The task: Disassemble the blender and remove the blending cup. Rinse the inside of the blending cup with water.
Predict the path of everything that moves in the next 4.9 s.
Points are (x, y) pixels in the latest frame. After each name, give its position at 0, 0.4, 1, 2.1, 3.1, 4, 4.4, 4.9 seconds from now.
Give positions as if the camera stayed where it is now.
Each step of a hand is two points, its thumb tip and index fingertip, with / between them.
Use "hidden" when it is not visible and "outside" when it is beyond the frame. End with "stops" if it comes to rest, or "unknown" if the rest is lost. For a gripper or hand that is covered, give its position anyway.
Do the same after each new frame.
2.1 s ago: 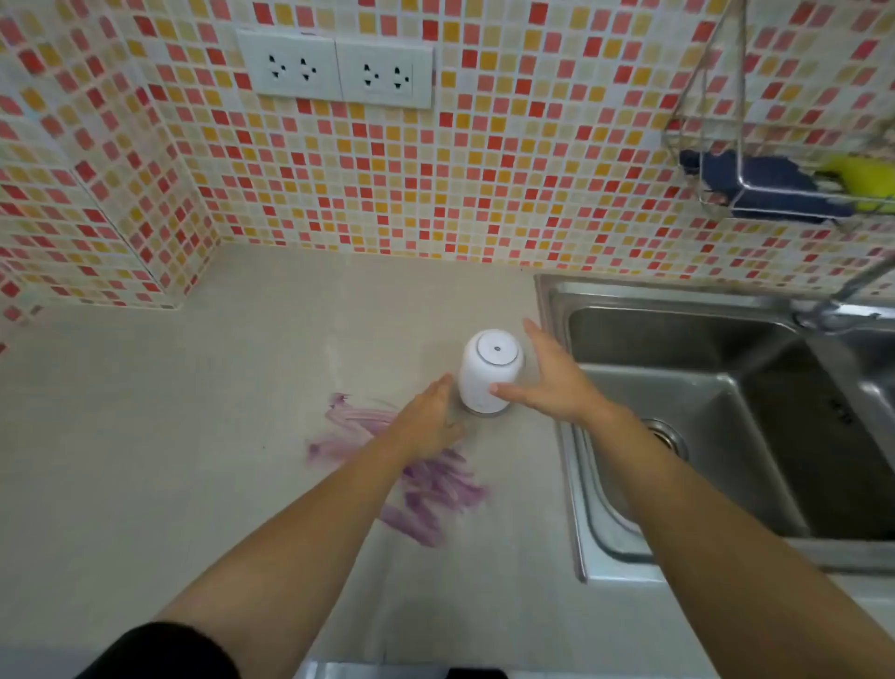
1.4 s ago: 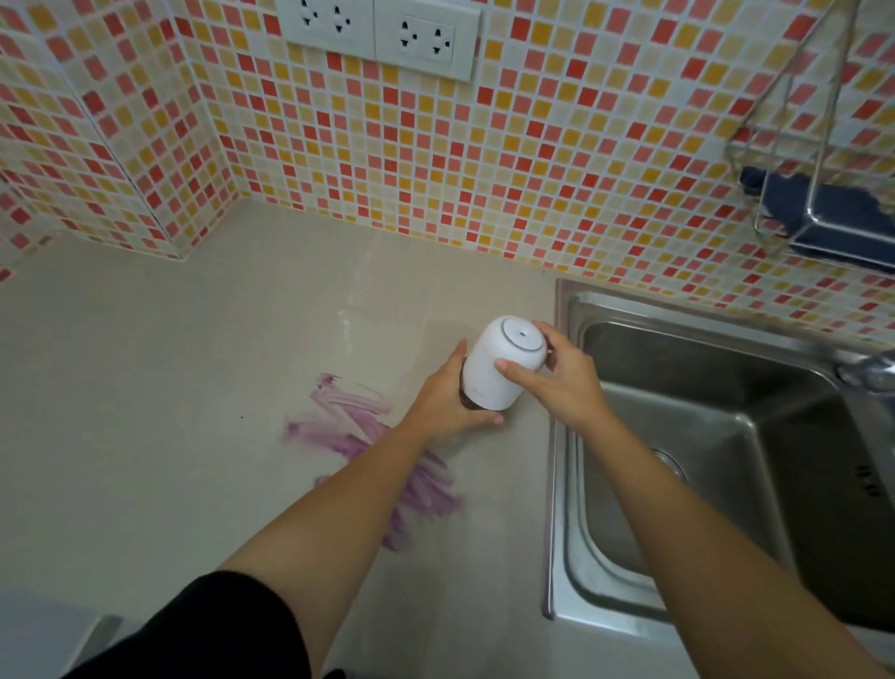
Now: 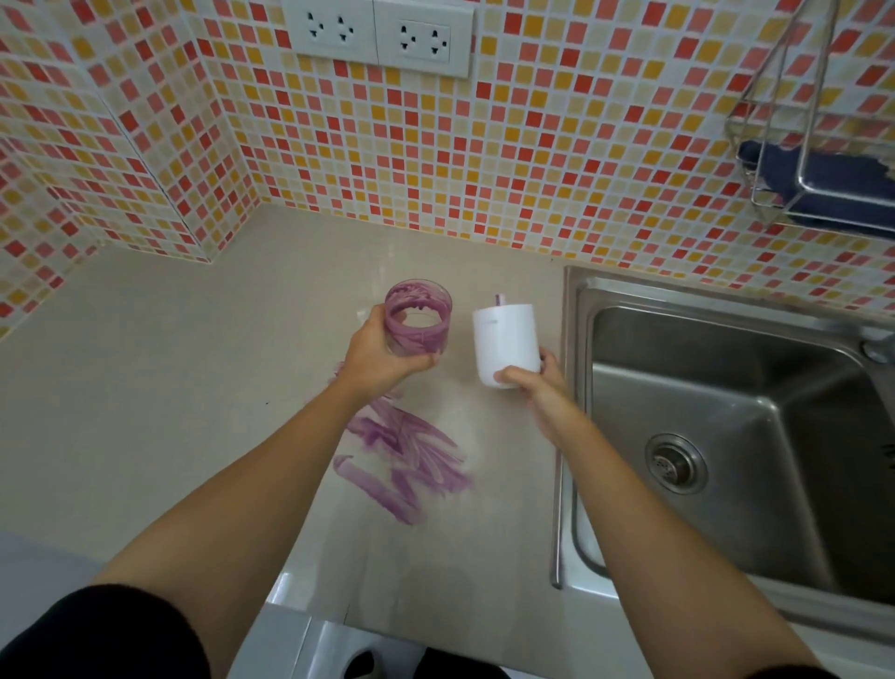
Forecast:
white blender motor housing: (506, 344) (496, 352) (498, 369) stops
clear blending cup: (417, 318) (393, 314) (465, 262) (789, 416) (844, 374) (852, 371) (857, 374) (854, 380)
small blade assembly: (499, 300) (494, 336) (502, 349) stops
left hand: (442, 355)/(407, 309) (417, 354)/(383, 301) (499, 317)/(474, 240) (772, 434)/(783, 380) (852, 420)/(837, 360) (884, 409)/(841, 359) (888, 414)/(843, 359) (885, 418)/(839, 363)
right hand: (492, 380)/(517, 348) (478, 396)/(516, 345) (522, 429)/(590, 368) outside outside (894, 448)/outside outside outside

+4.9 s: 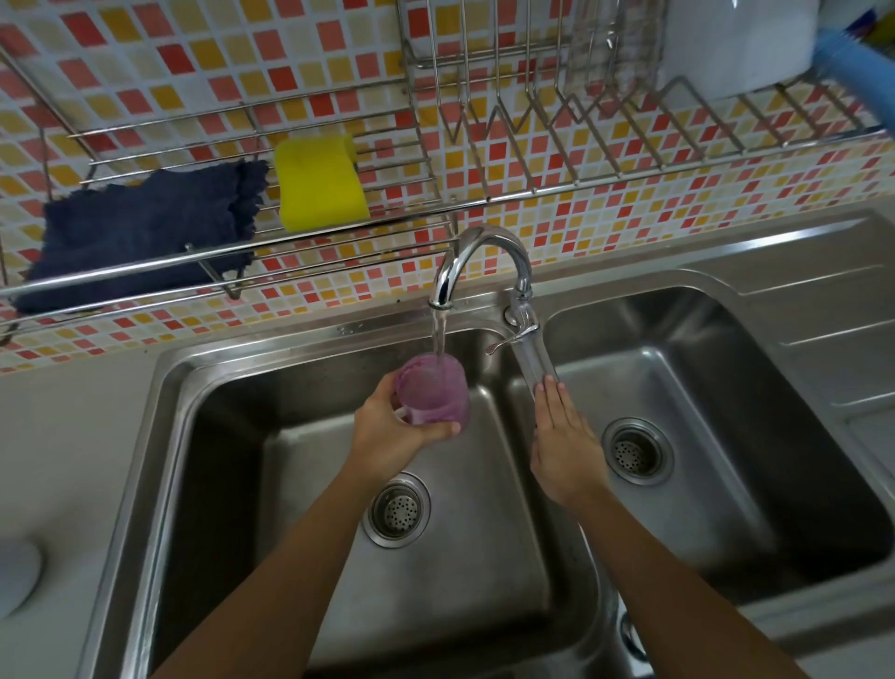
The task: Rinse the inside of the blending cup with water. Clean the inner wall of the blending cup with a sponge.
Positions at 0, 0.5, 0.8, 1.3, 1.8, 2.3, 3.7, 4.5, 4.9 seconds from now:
clear blending cup: (431, 392) (421, 392) (421, 393) (425, 408) (410, 452) (385, 437) (187, 458) (226, 465) (277, 465)
yellow sponge with dark scouring side: (320, 182) (320, 182) (320, 182) (320, 182) (320, 182) (320, 182) (290, 158) (286, 501) (306, 490)
chrome faucet lever: (510, 337) (510, 337) (510, 327) (531, 327) stops
left hand: (461, 429)/(422, 372) (446, 433)/(410, 376) (448, 434)/(410, 375) (450, 457)/(414, 392) (414, 500)/(393, 422) (353, 471)/(384, 408) (226, 526)/(170, 396) (274, 522)/(211, 403) (317, 536)/(243, 407)
right hand: (542, 432)/(545, 382) (542, 379)/(544, 345) (515, 360)/(492, 336) (536, 340)/(538, 325) (546, 441)/(554, 394) (547, 443)/(554, 394) (282, 185)/(319, 103) (319, 543)/(269, 469) (340, 475)/(330, 479)

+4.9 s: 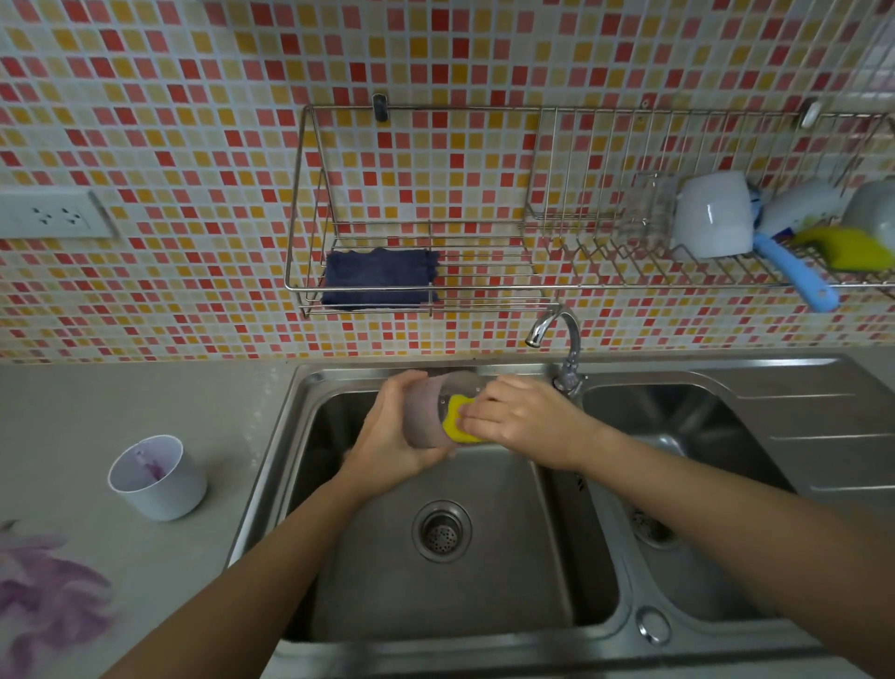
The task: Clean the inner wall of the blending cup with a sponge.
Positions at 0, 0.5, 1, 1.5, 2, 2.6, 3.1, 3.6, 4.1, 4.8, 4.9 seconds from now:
clear blending cup: (439, 409) (460, 430) (457, 415) (458, 419) (486, 440) (481, 425) (487, 439) (490, 424) (475, 433) (486, 427) (476, 428)
yellow sponge with dark scouring side: (461, 419) (488, 429) (479, 444) (479, 438) (510, 431) (495, 442) (502, 467) (507, 435) (500, 461) (500, 453) (504, 444)
left hand: (453, 457)/(427, 372) (467, 473)/(456, 388) (457, 454)/(430, 375) (467, 464)/(436, 391) (492, 483)/(472, 395) (491, 473)/(464, 393) (487, 479)/(468, 400) (498, 486)/(475, 393) (479, 475)/(455, 396) (485, 470)/(461, 392) (475, 468)/(451, 392)
right hand: (480, 415)/(469, 421) (499, 424)/(490, 431) (489, 468)/(469, 446) (507, 473)/(472, 450) (526, 434)/(520, 442) (541, 458)/(527, 466) (540, 484)/(508, 479) (552, 463)/(544, 469) (538, 477)/(488, 466) (535, 464)/(489, 462) (528, 456)/(482, 438)

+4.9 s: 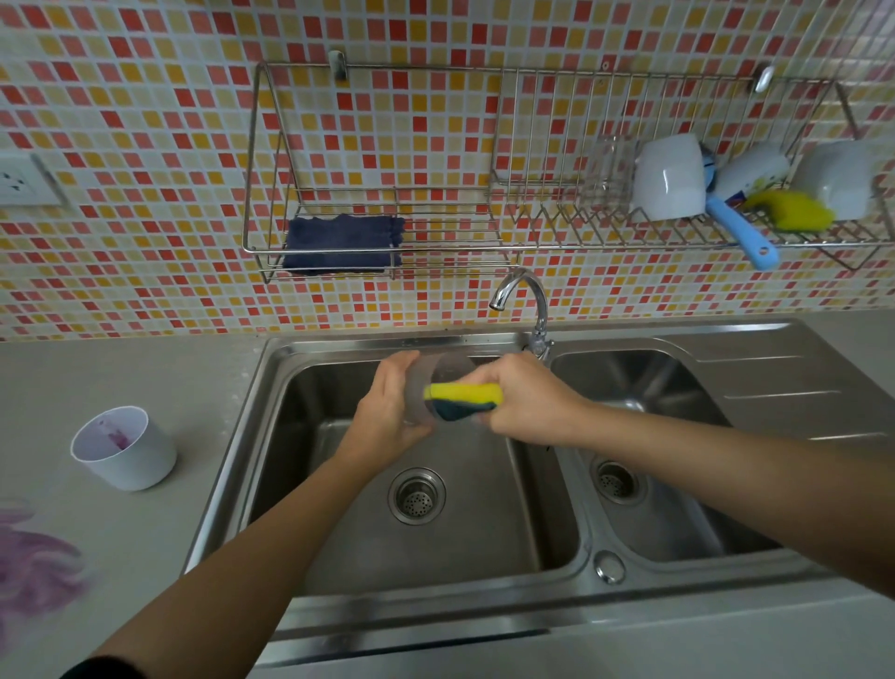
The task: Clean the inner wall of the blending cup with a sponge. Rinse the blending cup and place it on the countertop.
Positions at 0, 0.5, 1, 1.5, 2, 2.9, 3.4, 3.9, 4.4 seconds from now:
clear blending cup: (439, 388) (403, 370) (347, 340) (460, 342) (500, 307) (506, 325) (504, 326) (503, 328) (496, 328)
yellow sponge with dark scouring side: (463, 399) (443, 198) (438, 217) (433, 231) stops
left hand: (438, 426)/(415, 354) (425, 424)/(390, 353) (388, 410)/(346, 341) (469, 413)/(432, 355) (485, 389)/(459, 339) (494, 366)/(475, 369) (500, 390)/(474, 362) (495, 394)/(480, 360) (488, 400)/(475, 360)
right hand: (486, 410)/(441, 394) (426, 212)/(441, 176) (405, 204)/(436, 179) (579, 335)/(581, 328) (508, 391)/(515, 352) (535, 432)/(547, 410) (543, 429)/(558, 400) (561, 388)/(563, 369) (512, 358)/(517, 351)

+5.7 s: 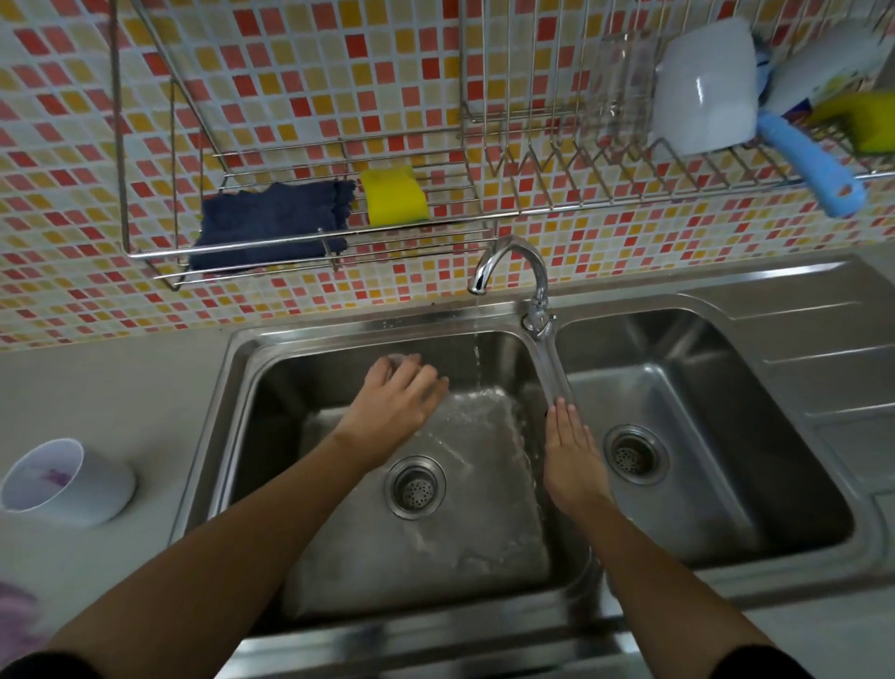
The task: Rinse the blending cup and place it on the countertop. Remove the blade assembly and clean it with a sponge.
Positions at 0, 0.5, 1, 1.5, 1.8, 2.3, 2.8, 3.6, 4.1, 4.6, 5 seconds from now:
clear blending cup: (401, 372) (285, 404) outside outside outside stops
small blade assembly: (55, 476) (55, 476) (55, 476) (55, 476) (55, 476) (53, 481) (48, 482) outside (199, 381) (270, 373) (288, 368)
yellow sponge with dark scouring side: (394, 196) (394, 196) (394, 196) (394, 196) (394, 196) (394, 196) (394, 196) (394, 196) (394, 196) (380, 182) (404, 209)
left hand: (390, 422)/(435, 379) (310, 425)/(268, 369) outside (7, 510)/outside outside (22, 458)/(43, 462) (16, 460)/(32, 464) outside (127, 382)/(146, 400) (202, 369)/(220, 389) (229, 369)/(243, 385)
right hand: (557, 448)/(560, 401) (382, 436)/(396, 396) (148, 482)/(187, 437) (152, 490)/(188, 447) (114, 477)/(152, 423) (1, 523)/(62, 437) (5, 520)/(61, 434) (112, 470)/(118, 393) (329, 157)/(364, 123) (344, 209)/(389, 167) (371, 258)/(420, 157)

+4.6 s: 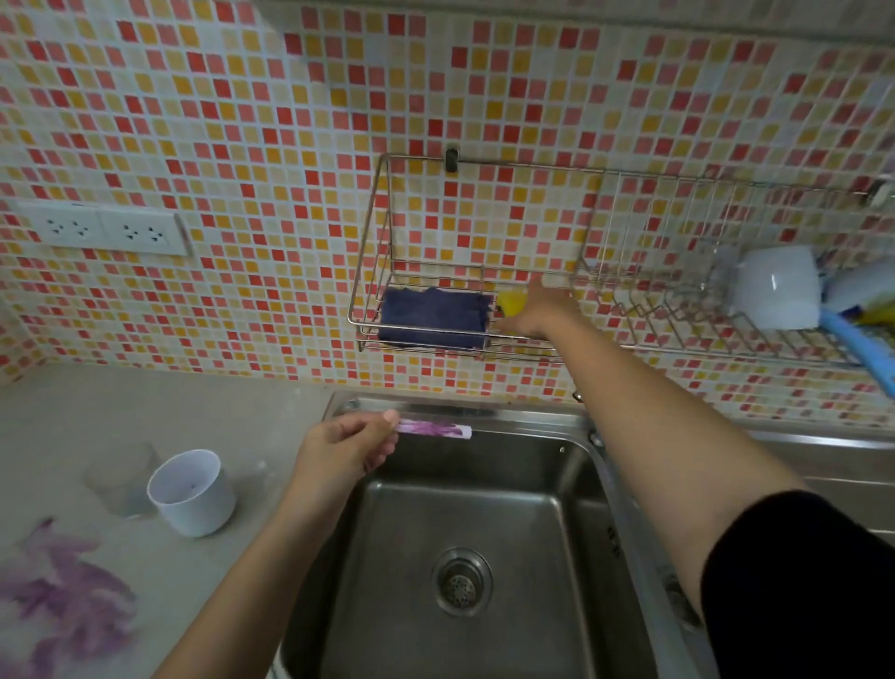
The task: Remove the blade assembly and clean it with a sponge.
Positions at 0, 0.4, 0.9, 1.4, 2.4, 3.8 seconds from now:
small blade assembly: (431, 428) (441, 428) (491, 450) (513, 473) (520, 477) (529, 481)
yellow sponge with dark scouring side: (513, 302) (566, 330) (569, 455) (546, 464) (570, 461) (570, 468)
left hand: (394, 413)/(401, 432) (408, 418)/(418, 432) (468, 457)/(473, 456) (510, 475)/(513, 478) (511, 480)/(523, 489) (538, 494)/(533, 483)
right hand: (491, 318)/(524, 293) (548, 360)/(597, 303) (585, 471)/(585, 424) (551, 475)/(558, 433) (555, 478)/(563, 435) (568, 485)/(573, 442)

